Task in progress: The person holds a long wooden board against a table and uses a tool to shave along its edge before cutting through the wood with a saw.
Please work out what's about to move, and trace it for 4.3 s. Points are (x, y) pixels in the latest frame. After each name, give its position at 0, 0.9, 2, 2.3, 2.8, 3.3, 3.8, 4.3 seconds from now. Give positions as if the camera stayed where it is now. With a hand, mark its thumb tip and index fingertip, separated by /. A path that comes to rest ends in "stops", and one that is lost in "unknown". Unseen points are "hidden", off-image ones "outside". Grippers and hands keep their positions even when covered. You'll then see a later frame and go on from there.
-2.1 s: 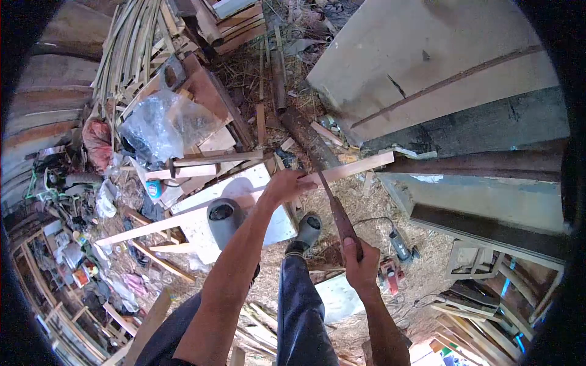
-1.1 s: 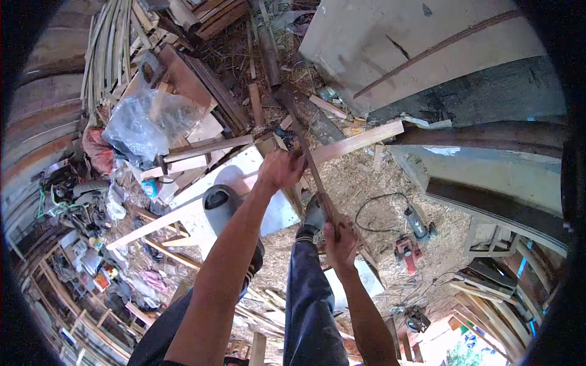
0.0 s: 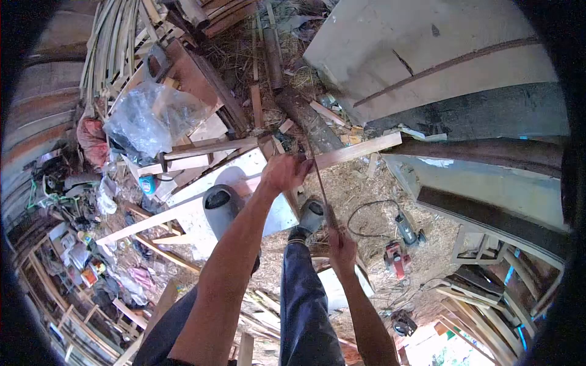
hand saw with wooden handle: (323, 194) (327, 207) (326, 215) (334, 204) (332, 209) (330, 199) (330, 206) (326, 192)
right hand: (331, 232)/(333, 232) (339, 250)/(338, 240) (333, 267)/(340, 276) (345, 254)/(348, 265) (341, 262)/(344, 274) (341, 246)/(343, 258) (335, 257)/(337, 252) (336, 238)/(339, 248)

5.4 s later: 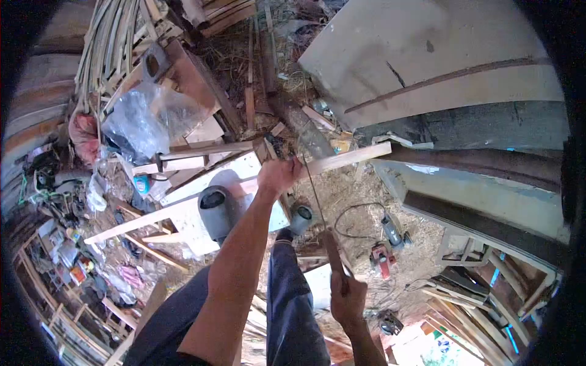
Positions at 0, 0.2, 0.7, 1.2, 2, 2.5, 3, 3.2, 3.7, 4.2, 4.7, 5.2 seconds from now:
long pale wooden board: (237, 190) (235, 189) (237, 189) (236, 189) (235, 189) (192, 207) (199, 207) (200, 209) (193, 221) (251, 193) (266, 215) (233, 202)
hand saw with wooden handle: (324, 224) (317, 217) (308, 172) (326, 219) (320, 197) (337, 201) (331, 208) (337, 209) (350, 202) (353, 183) (361, 167) (361, 167)
left hand: (296, 169)/(290, 173) (297, 164)/(288, 171) (298, 160)/(288, 170) (300, 165)/(285, 172) (299, 161)/(286, 172) (299, 159)/(286, 171) (299, 163)/(291, 168) (294, 161)/(289, 161) (317, 186)/(309, 185) (357, 178)/(362, 159) (362, 209)/(374, 193) (282, 204)/(285, 185)
right hand: (332, 272)/(333, 286) (338, 270)/(339, 284) (302, 225)/(311, 219) (341, 262)/(340, 281) (334, 238)/(333, 261) (333, 223)/(331, 240) (316, 227)/(321, 226) (322, 232)/(327, 224) (356, 222)/(360, 215) (359, 203)/(360, 197) (372, 192)/(368, 188) (357, 180)/(358, 171)

